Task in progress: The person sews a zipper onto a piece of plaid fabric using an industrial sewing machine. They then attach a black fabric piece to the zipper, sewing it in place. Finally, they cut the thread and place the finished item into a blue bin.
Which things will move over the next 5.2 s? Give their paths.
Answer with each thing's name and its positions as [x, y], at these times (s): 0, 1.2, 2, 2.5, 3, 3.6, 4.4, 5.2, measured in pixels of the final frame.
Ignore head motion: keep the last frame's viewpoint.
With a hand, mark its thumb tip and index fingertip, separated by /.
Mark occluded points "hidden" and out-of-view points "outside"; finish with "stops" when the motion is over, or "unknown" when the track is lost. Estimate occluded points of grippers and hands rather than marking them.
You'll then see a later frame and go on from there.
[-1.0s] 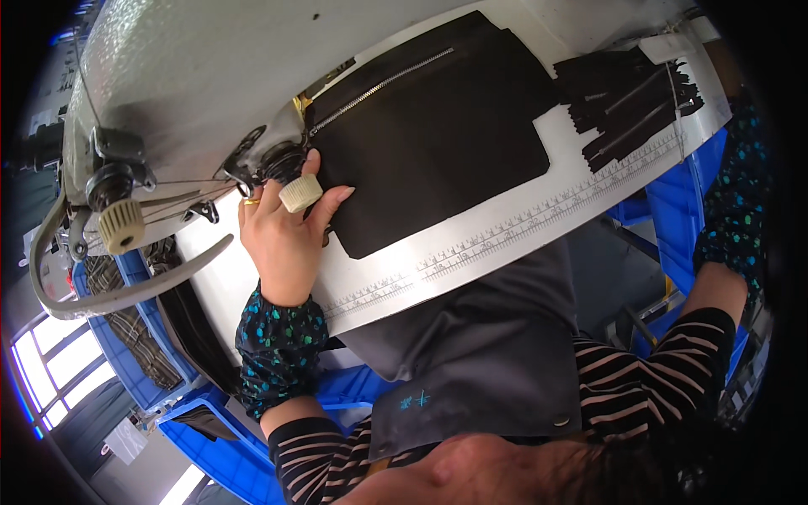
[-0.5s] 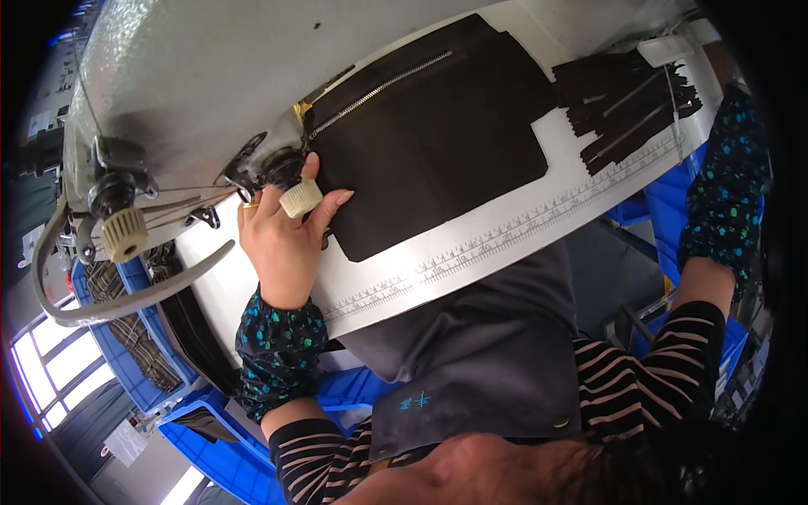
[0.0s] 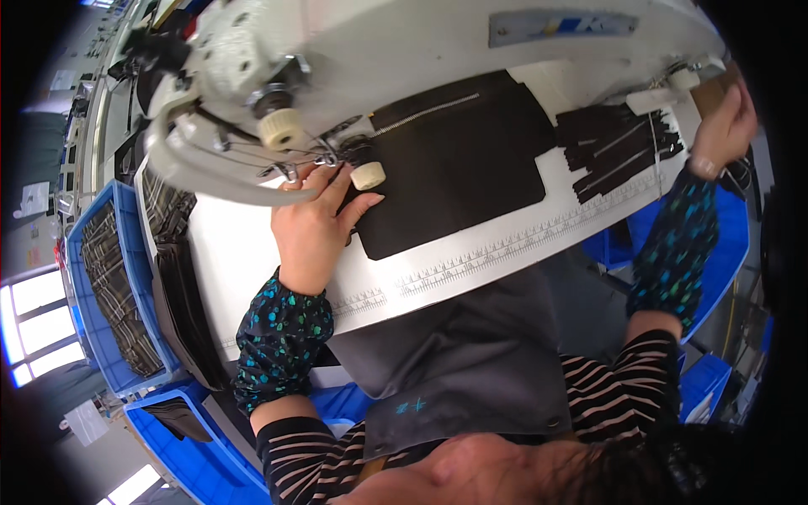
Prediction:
black fabric panel with zipper: [448, 164] [428, 188] [433, 158] [438, 255] [432, 270] [434, 265] [440, 267] [420, 274]
red-handled thread snips on a cord: hidden hidden hidden hidden hidden hidden [578, 303] [384, 190]
left hand: [370, 198]/[349, 162] [381, 191]/[357, 160] [406, 224]/[389, 177] [420, 317]/[407, 275] [417, 331]/[409, 301] [413, 314]/[408, 295] [374, 256]/[342, 242] [372, 253]/[362, 253]

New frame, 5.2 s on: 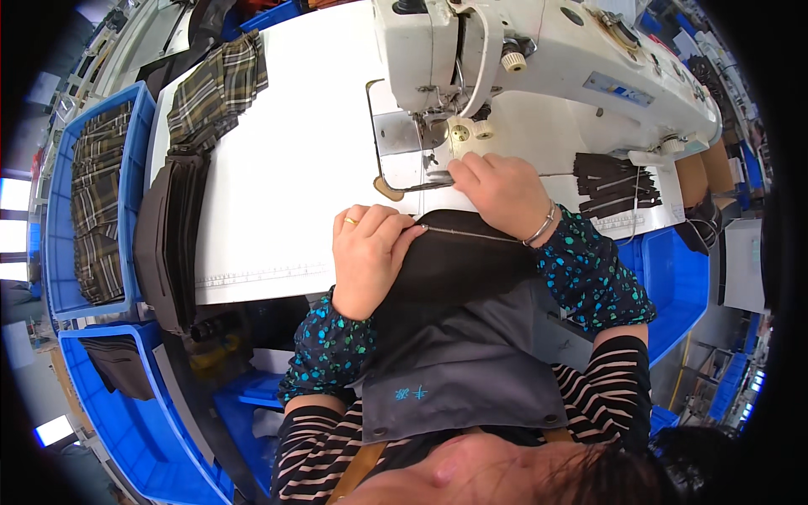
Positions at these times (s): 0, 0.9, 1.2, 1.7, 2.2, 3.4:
black fabric panel with zipper: [457, 256] [452, 260] [460, 267] [596, 265] [617, 325] [661, 285]
red-handled thread snips on a cord: [442, 175] [433, 181] [467, 167] [536, 211] [638, 247] hidden
left hand: [415, 228]/[408, 225] [413, 227]/[403, 225] [410, 229]/[403, 226] [367, 229]/[364, 205] [365, 214]/[365, 206] [384, 220]/[381, 217]
right hand: [463, 185]/[460, 176] [456, 191]/[452, 177] [472, 180]/[479, 159] [623, 276]/[633, 272] [643, 339]/[645, 335] [684, 287]/[688, 288]

